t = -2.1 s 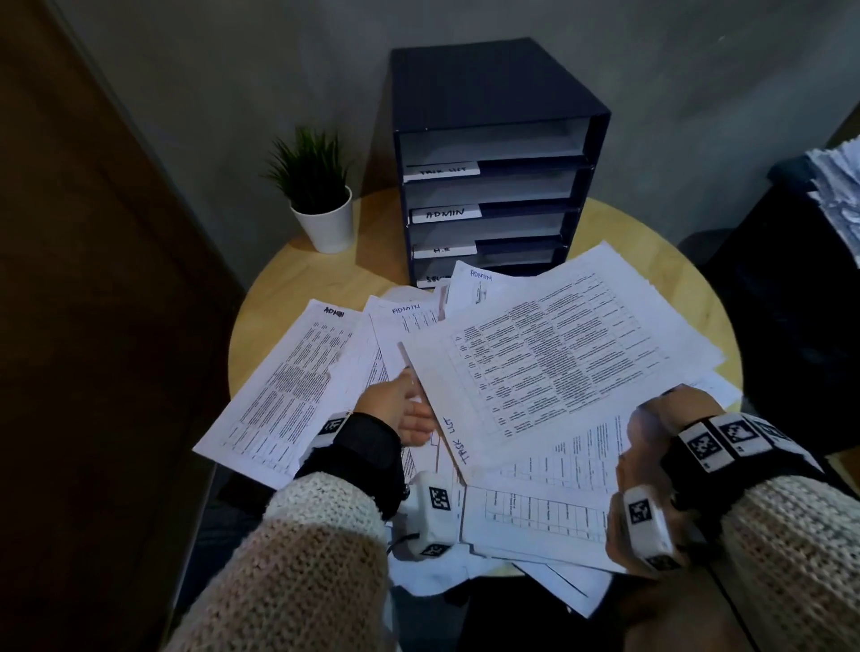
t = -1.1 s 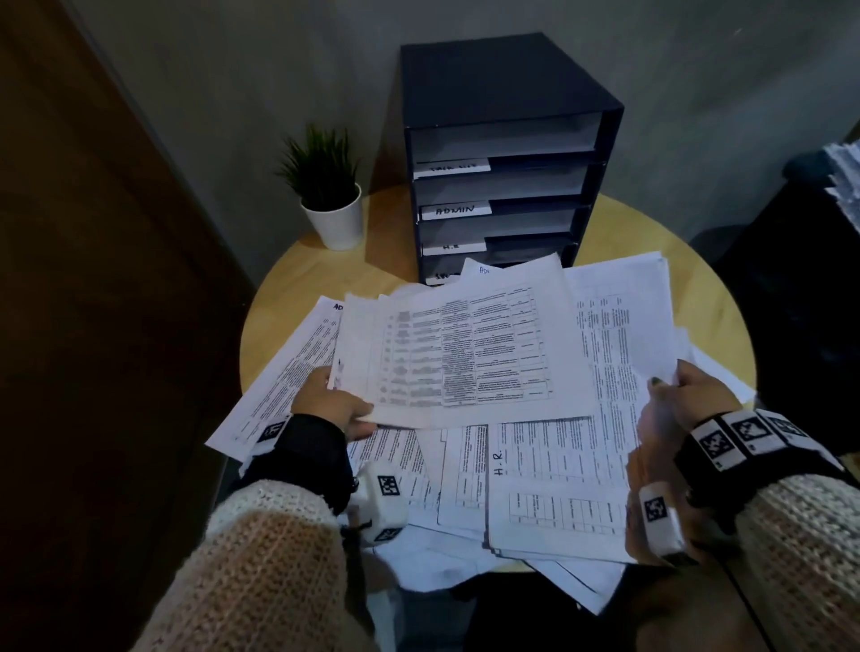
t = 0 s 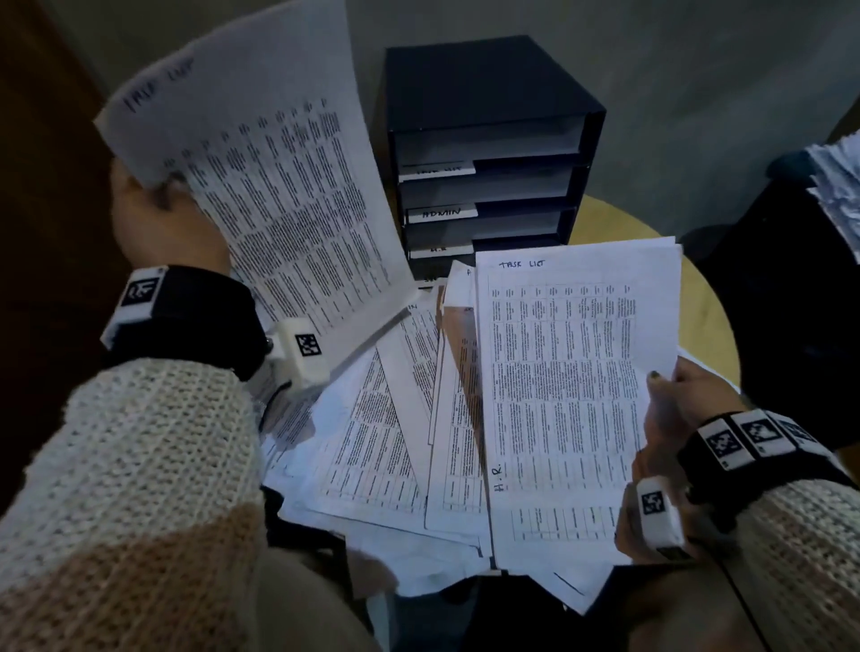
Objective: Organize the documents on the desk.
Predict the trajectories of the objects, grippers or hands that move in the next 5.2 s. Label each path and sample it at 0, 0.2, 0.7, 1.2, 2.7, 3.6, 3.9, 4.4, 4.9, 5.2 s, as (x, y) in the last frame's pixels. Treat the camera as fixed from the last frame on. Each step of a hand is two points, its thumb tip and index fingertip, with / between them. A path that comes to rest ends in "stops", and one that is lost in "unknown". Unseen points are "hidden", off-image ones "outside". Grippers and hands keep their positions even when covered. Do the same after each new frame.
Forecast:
stack of task list papers: (571, 397) (566, 390) (538, 385) (512, 408) (558, 412) (540, 416) (543, 418) (544, 416) (557, 414) (559, 412)
task list sheet with thin blue heading: (269, 208) (327, 224) (428, 329) hidden hidden hidden hidden hidden hidden hidden
pile of loose printed papers: (396, 417) (396, 417) (396, 417) (396, 417) (396, 417) (461, 306) (490, 317) (456, 321) (505, 321) (519, 315)
left hand: (179, 195)/(156, 152) (229, 193)/(213, 143) (396, 289)/(404, 278) (447, 341)/(418, 327) (481, 356)/(491, 346) (452, 375)/(465, 335) (485, 370)/(482, 327) (446, 379)/(457, 366) (483, 368)/(492, 361) (496, 367)/(505, 349)
right hand: (650, 377)/(650, 382) (645, 372)/(640, 382) (617, 365)/(607, 368) (592, 376)/(591, 376) (619, 393)/(633, 394) (603, 395)/(607, 386) (603, 398)/(605, 389) (612, 398)/(614, 390) (618, 395)/(627, 392) (623, 393)/(626, 388)

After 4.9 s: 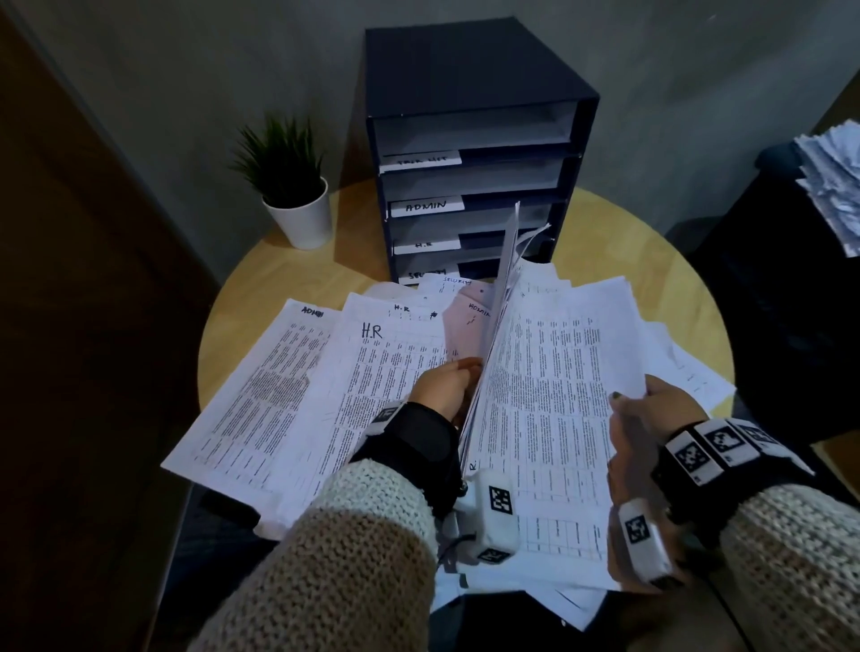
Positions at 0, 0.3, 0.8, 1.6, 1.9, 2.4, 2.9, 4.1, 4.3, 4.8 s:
stack of task list papers: (548, 417) (551, 414) (553, 416) (544, 417) (546, 440) (547, 459) (559, 408) (541, 417) stops
printed sheet marked H.R.: hidden hidden hidden (530, 145) (501, 364) (474, 393) (368, 367) (433, 402) stops
pile of loose printed papers: (494, 323) (508, 316) (501, 317) (443, 357) (443, 357) (443, 357) (443, 357) (443, 357) (397, 340) (397, 323)
left hand: (472, 372)/(481, 364) (486, 371)/(495, 352) (488, 363)/(498, 356) (429, 261)/(463, 230) (399, 357)/(371, 327) (374, 390)/(378, 394) (269, 390)/(259, 367) (415, 369)/(395, 366) (426, 363)/(438, 378) (416, 358)/(389, 332)
right hand: (612, 397)/(620, 393) (616, 395)/(620, 389) (623, 394)/(626, 388) (620, 399)/(622, 394) (617, 401)/(622, 390) (613, 396)/(617, 390) (631, 386)/(631, 373) (614, 388)/(617, 391) stops

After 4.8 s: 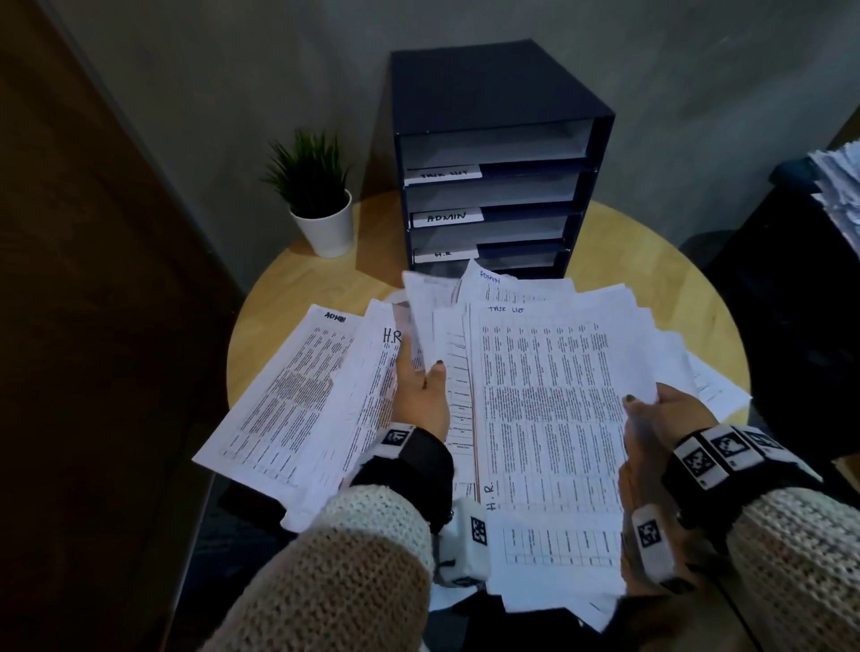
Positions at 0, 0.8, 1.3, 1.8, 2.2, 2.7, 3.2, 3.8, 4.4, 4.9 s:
pile of loose printed papers: (427, 323) (422, 337) (407, 338) (402, 350) (399, 351) (472, 324) (425, 345) (437, 343) (438, 342) (416, 449)
left hand: (437, 361)/(411, 336) (432, 394)/(353, 361) (388, 369)/(390, 368) (382, 374)/(386, 347) (390, 384)/(374, 379) (443, 389)/(455, 373) (410, 384)/(407, 380) (415, 377)/(399, 377) (421, 369)/(410, 367) (363, 296)/(374, 282)

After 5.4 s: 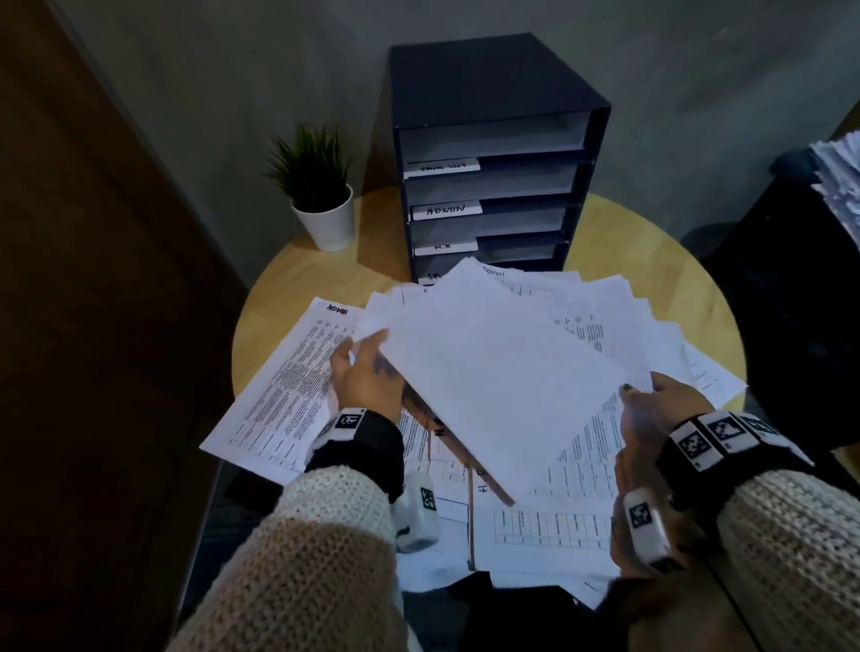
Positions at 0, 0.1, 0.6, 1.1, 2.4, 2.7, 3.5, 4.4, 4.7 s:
stack of task list papers: (564, 450) (565, 453) (557, 415) (556, 423) (576, 396) (554, 409) (552, 412) (542, 414) (537, 413)
printed sheet marked Admin: (494, 374) (493, 375) (447, 295) (476, 334) (381, 357) (441, 389) hidden hidden hidden
pile of loose printed papers: (417, 437) (417, 437) (417, 437) (417, 437) (417, 437) (417, 437) (479, 311) (491, 314) (472, 314)
left hand: (398, 356)/(384, 327) (378, 354)/(366, 325) (405, 289)/(403, 272) (438, 387)/(449, 377) (311, 371)/(305, 351) (411, 376)/(411, 361) (470, 343)/(473, 329) (454, 370)/(473, 358) (439, 358)/(448, 353)
right hand: (623, 386)/(625, 390) (622, 386)/(622, 388) (619, 385)/(619, 386) (628, 387)/(627, 386) (645, 374)/(641, 367) (628, 381)/(630, 380) (623, 386)/(639, 403) (602, 391)/(616, 405) (597, 386)/(616, 393)

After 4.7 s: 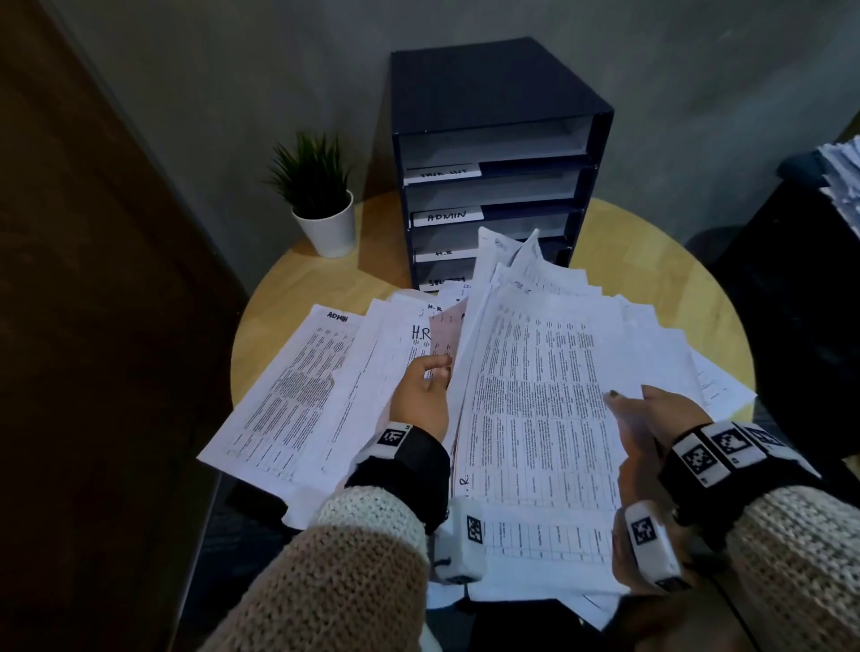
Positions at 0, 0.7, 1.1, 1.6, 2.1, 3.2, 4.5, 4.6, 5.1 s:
task list sheet with bold black heading: hidden hidden hidden hidden hidden hidden (376, 365) (389, 370) (397, 359)
pile of loose printed papers: (473, 323) (430, 337) (451, 344) (420, 351) (435, 340) (392, 361) (418, 353) (433, 352) (433, 345)
left hand: (439, 367)/(449, 362) (422, 385)/(420, 407) (430, 364)/(432, 404) (406, 382)/(363, 371) (422, 382)/(423, 396) (349, 367)/(360, 364) (369, 384)/(354, 367) (397, 389)/(365, 374) (408, 385)/(414, 373)

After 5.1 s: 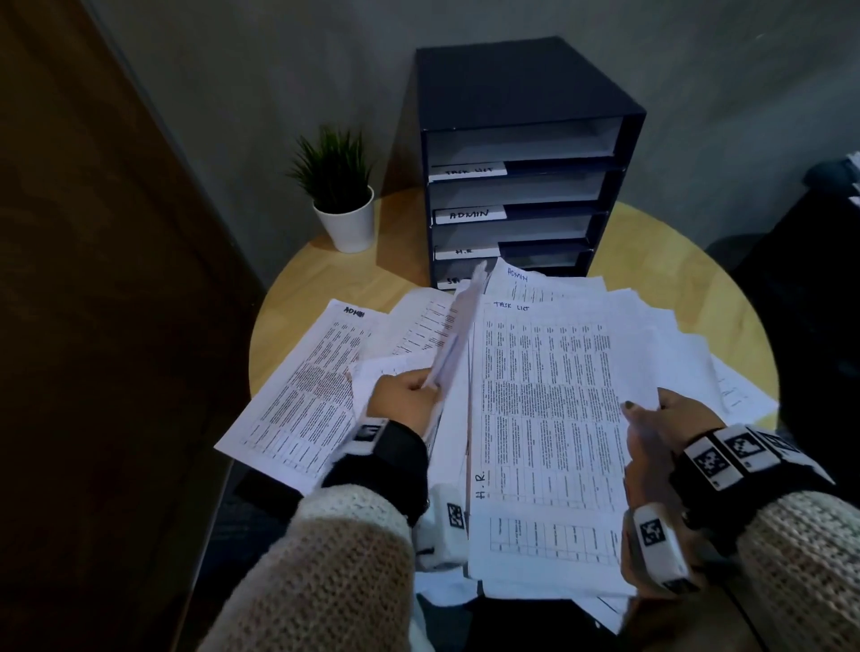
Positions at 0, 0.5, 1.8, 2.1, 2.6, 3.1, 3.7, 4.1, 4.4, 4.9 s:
stack of task list papers: (556, 422) (555, 419) (549, 416) (530, 429) (549, 424) (559, 420) stops
task list sheet with bold black heading: (416, 356) (425, 346) (519, 389) (528, 408) (549, 392) (559, 390) stops
pile of loose printed papers: (454, 343) (462, 342) (457, 321) (457, 321) (457, 321) (418, 372) (423, 373) (427, 374) (432, 374) (461, 355)
left hand: (427, 382)/(432, 371) (399, 367)/(400, 363) (430, 317)/(422, 313) (436, 333)/(425, 327) (420, 347)/(428, 357) (357, 379)/(355, 376) (361, 366)/(366, 347) (370, 378)/(376, 379) (384, 371)/(384, 374) (442, 376)/(454, 374)
right hand: (625, 404)/(630, 404) (628, 402)/(633, 402) (626, 387)/(615, 384) (623, 384)/(607, 380) (623, 397)/(624, 405) (640, 405)/(654, 414) (637, 404)/(652, 412) (636, 406)/(652, 413) (635, 406)/(651, 411) (637, 406)/(655, 424)

